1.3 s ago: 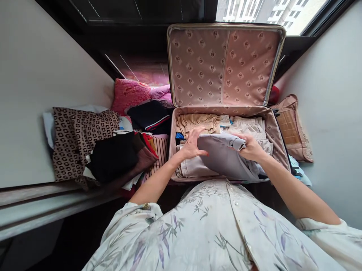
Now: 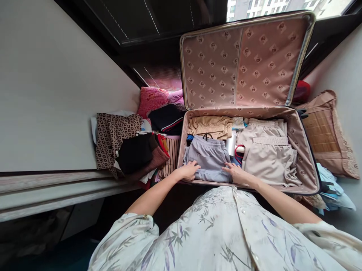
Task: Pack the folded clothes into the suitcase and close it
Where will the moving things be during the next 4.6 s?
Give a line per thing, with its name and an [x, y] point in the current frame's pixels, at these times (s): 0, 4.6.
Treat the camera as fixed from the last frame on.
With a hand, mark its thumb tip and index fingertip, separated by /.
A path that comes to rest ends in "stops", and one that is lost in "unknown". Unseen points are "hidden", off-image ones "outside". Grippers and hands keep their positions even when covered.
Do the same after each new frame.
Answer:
navy garment with red and white stripes: [167, 118] [184, 156]
light blue printed cloth bundle: [329, 183] outside
left hand: [195, 177]/[201, 167] [175, 163]/[171, 158]
right hand: [231, 175]/[220, 169] outside

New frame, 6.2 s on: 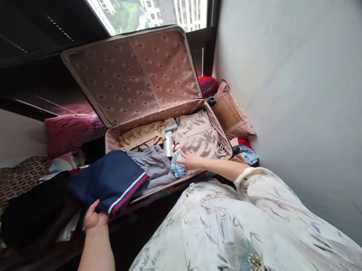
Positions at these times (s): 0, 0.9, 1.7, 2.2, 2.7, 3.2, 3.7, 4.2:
navy garment with red and white stripes: [110, 181] [111, 180] [111, 181] [111, 182] [98, 175] [171, 124] [192, 118] [189, 121]
small peach garment: [235, 148] [235, 151] [216, 119] [175, 132] [173, 135] stops
right hand: [184, 170]/[177, 161] [231, 155]/[230, 151] [223, 119]/[223, 113] [175, 138]/[178, 127] [165, 145]/[167, 137] [194, 117]/[194, 105] [194, 125]/[192, 115] [193, 125]/[193, 119]

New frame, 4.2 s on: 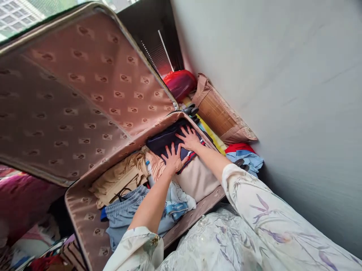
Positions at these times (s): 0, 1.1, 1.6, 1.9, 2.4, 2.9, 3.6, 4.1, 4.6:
red and light blue clothes bunch: [244, 158] [246, 155] [270, 146] [237, 174] [169, 212] [178, 206] [181, 196] [181, 208] [181, 208]
red garment: hidden [245, 189] [245, 189] [245, 189] [245, 189] [245, 189] [245, 155] [218, 165] [165, 183]
left hand: [188, 156]/[180, 144] [170, 205]/[171, 199] [158, 219]/[160, 213] [156, 224]/[160, 213] [140, 253]/[147, 238] [183, 214]/[181, 199] [181, 207]/[181, 191] [156, 224]/[153, 215] [143, 243]/[143, 234]
right hand: [179, 145]/[177, 136] [244, 158]/[244, 149] [273, 145]/[271, 142] [242, 169]/[243, 161] [183, 213]/[169, 213] [188, 194]/[177, 186] [237, 169]/[243, 157] unknown

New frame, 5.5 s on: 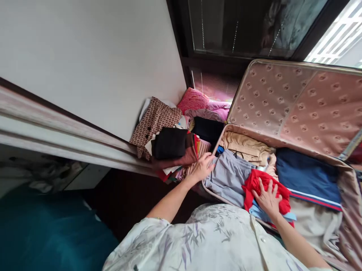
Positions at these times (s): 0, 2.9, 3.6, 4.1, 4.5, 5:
plain navy folded garment: [208, 130] hidden hidden hidden [205, 120] [216, 160]
khaki shorts: hidden hidden hidden hidden [188, 98] [195, 151]
right hand: [254, 188]/[260, 178] [275, 217]/[271, 215] [273, 216]/[267, 214] [243, 164]/[247, 153] [200, 146]/[208, 120] [214, 162]/[217, 154]

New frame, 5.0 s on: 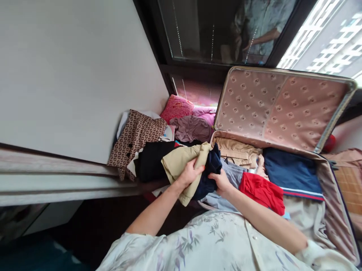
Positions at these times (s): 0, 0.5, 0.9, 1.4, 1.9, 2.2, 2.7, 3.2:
plain navy folded garment: [209, 172] [252, 147] [231, 152] [232, 153] [222, 152] [215, 151] stops
khaki shorts: [186, 167] [167, 165] [145, 162] [142, 173] [232, 169] [258, 176] [269, 165] [259, 163]
right hand: [208, 177]/[209, 167] [257, 160]/[259, 148] [229, 173]/[222, 159] [228, 176]/[220, 162] [272, 175]/[247, 165] [282, 185]/[280, 164] [279, 175]/[286, 166] [259, 174]/[258, 165]

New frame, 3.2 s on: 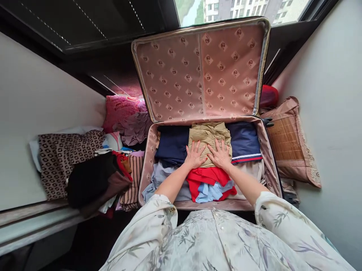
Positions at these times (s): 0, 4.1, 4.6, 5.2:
black folded garment: [92, 179] [182, 180] [186, 172] [244, 182]
left hand: [222, 157]/[223, 147] [162, 194]/[160, 182] [165, 188]/[164, 173] [231, 193]/[228, 180]
right hand: [209, 155]/[209, 145] [177, 191]/[179, 185] unknown

